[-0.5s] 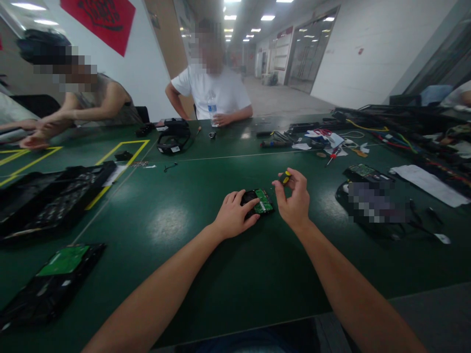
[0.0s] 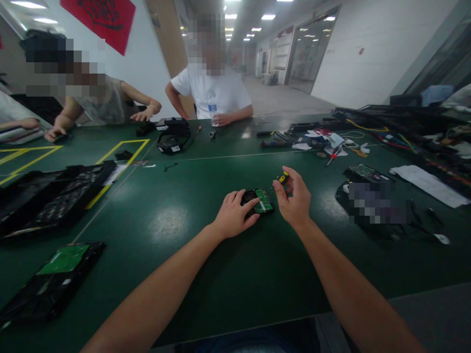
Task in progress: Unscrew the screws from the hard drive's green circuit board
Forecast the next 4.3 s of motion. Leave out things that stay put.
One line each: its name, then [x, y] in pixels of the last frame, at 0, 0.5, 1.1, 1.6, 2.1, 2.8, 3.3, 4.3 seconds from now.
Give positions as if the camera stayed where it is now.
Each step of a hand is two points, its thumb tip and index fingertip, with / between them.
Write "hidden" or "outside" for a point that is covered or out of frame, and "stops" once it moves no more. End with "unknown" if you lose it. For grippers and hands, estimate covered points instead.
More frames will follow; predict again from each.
right hand: [275, 183]/[283, 168] [283, 177]/[279, 168] [293, 170]/[277, 175] [289, 173]/[278, 173] [290, 175]/[284, 180] [288, 173]/[277, 183] [292, 172]/[282, 186] [293, 173]/[283, 187]

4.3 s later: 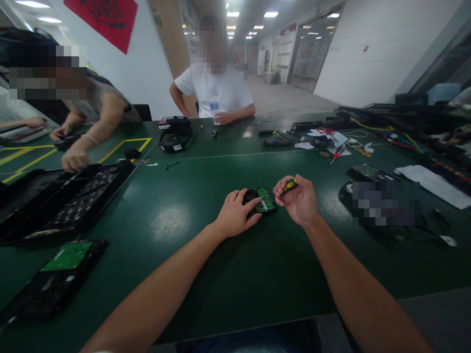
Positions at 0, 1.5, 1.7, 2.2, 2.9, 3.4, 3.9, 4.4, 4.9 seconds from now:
black and yellow screwdriver: [291, 185] [280, 190] [282, 188] [289, 185] [288, 185] [286, 188] [286, 187] [284, 183] [272, 183]
right hand: [297, 172]/[286, 186] [285, 180]/[274, 191] [288, 176]/[276, 189] [297, 172]/[283, 184] [296, 172]/[283, 185] [292, 174]/[280, 189] [291, 173]/[279, 188] [291, 168]/[279, 184] [273, 168]/[270, 177]

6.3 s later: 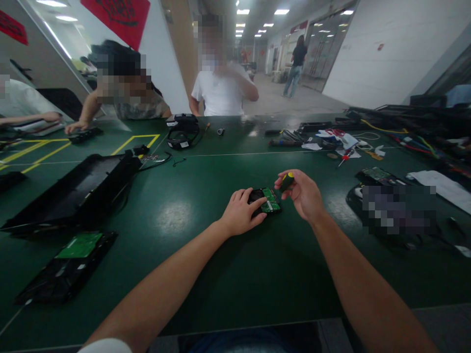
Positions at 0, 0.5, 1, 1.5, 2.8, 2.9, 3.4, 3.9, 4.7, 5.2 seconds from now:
right hand: [294, 170]/[282, 175] [292, 171]/[281, 174] [296, 170]/[289, 173] [304, 169]/[285, 171] [292, 177]/[281, 178] [289, 178]/[281, 183] [294, 174]/[284, 178] [300, 173]/[283, 177] [300, 171]/[286, 180] [295, 174]/[286, 181]

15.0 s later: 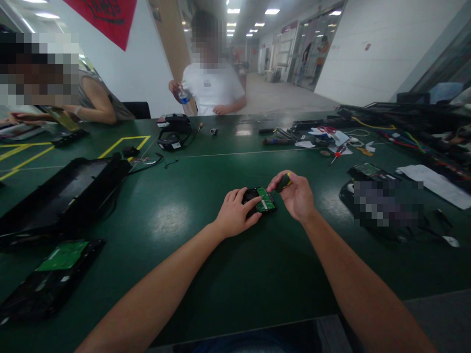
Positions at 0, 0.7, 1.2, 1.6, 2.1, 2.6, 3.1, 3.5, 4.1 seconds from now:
right hand: [289, 171]/[278, 180] [286, 171]/[276, 179] [297, 166]/[279, 178] [286, 171]/[276, 179] [294, 167]/[277, 177] [286, 171]/[280, 178] [294, 166]/[279, 176] [289, 169]/[276, 171] [285, 171]/[274, 178]

